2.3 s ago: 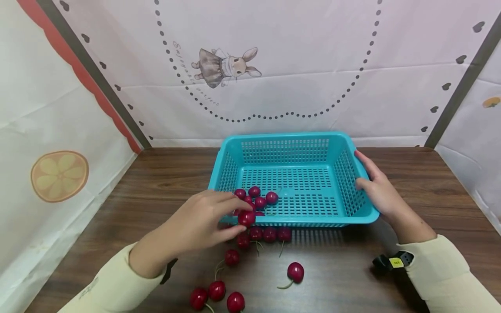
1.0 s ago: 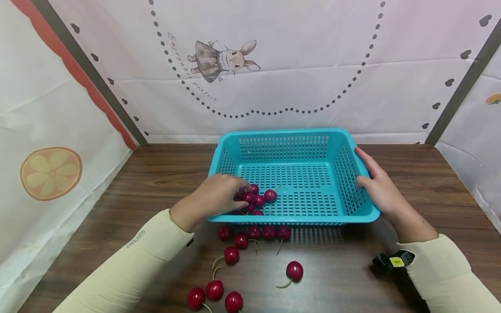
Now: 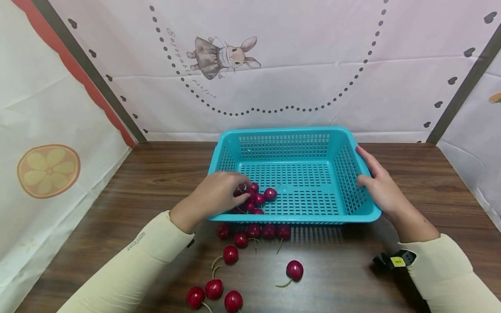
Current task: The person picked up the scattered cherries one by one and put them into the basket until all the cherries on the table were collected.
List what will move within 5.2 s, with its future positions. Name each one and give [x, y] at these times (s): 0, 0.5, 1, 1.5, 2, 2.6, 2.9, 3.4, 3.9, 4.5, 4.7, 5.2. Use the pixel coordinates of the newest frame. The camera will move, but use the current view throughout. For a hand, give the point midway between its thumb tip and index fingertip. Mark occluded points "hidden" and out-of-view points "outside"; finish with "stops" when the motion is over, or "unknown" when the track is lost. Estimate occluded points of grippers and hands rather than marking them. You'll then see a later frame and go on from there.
red cherry: [223, 232] [223, 232] [223, 232] [223, 232] [223, 232] [224, 231] [224, 230] [218, 231] [197, 209] [190, 184] [195, 179] [233, 185]
left hand: [241, 193] [225, 178] [187, 181] [190, 204] [204, 221] [215, 223] [215, 222] [208, 225] [193, 214] [181, 189] [186, 185] [222, 188]

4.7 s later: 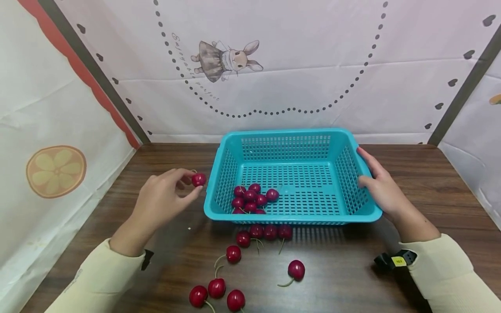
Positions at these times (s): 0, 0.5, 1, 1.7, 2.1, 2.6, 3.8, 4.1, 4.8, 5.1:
red cherry: [199, 179] [235, 185] [248, 197] stops
left hand: [189, 185] [224, 189] [236, 200] [235, 202] [236, 202] [237, 200] [217, 163] [216, 166] [217, 171] [216, 171]

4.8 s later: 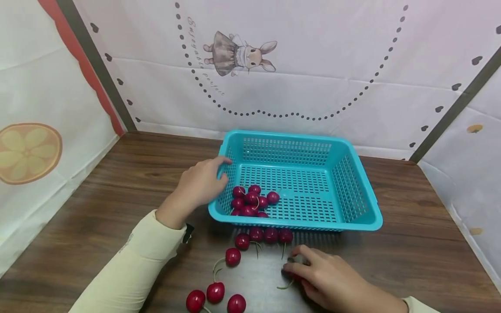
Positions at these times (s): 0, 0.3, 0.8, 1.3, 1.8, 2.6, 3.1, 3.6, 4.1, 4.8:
red cherry: [296, 270] [297, 270] [299, 263] [310, 177] [293, 175] [277, 183] [278, 186] [279, 191] stops
right hand: [279, 275] [279, 279] [276, 265] [290, 187] [277, 181] [266, 188] [266, 186] [266, 179] [241, 257] outside

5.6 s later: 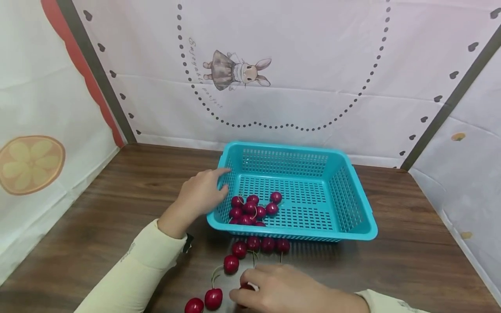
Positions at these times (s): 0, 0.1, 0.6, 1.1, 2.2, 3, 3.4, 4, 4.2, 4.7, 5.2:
red cherry: [245, 294] [249, 282] [292, 207] [302, 180] [295, 195] [299, 199] stops
right hand: [227, 307] [232, 295] [275, 214] [287, 186] [282, 197] [279, 187] [271, 186] [235, 262] [222, 284] [189, 308] outside

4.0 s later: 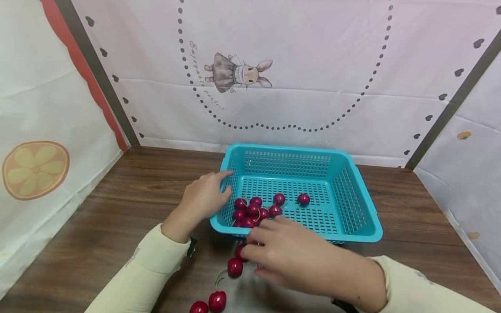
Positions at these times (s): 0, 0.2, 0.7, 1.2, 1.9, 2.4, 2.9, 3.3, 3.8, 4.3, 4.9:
red cherry: [199, 308] [199, 308] [199, 308] hidden hidden hidden [214, 300] [251, 243] [279, 193] [290, 195] [295, 199]
right hand: [238, 266] [226, 287] [193, 312] outside outside outside [204, 299] [241, 247] [271, 201] [281, 198] [284, 201]

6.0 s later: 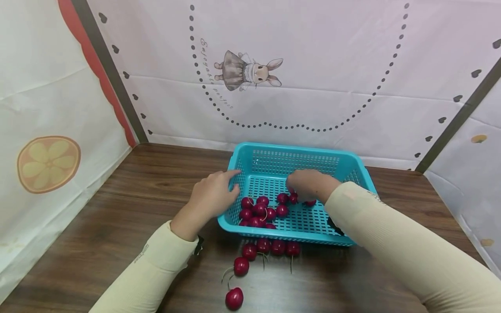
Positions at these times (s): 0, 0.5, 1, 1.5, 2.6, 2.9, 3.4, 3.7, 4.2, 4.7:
red cherry: [234, 298] [234, 298] [234, 298] [234, 298] hidden hidden hidden hidden hidden [264, 225]
red cherry: [241, 266] [241, 266] [241, 266] [241, 266] [241, 266] [241, 266] [241, 266] [241, 266] [238, 260] [239, 286]
right hand: [285, 198] [285, 201] [284, 189] [276, 204] [218, 304] [218, 309] [222, 307] [225, 304] [228, 295] [249, 231]

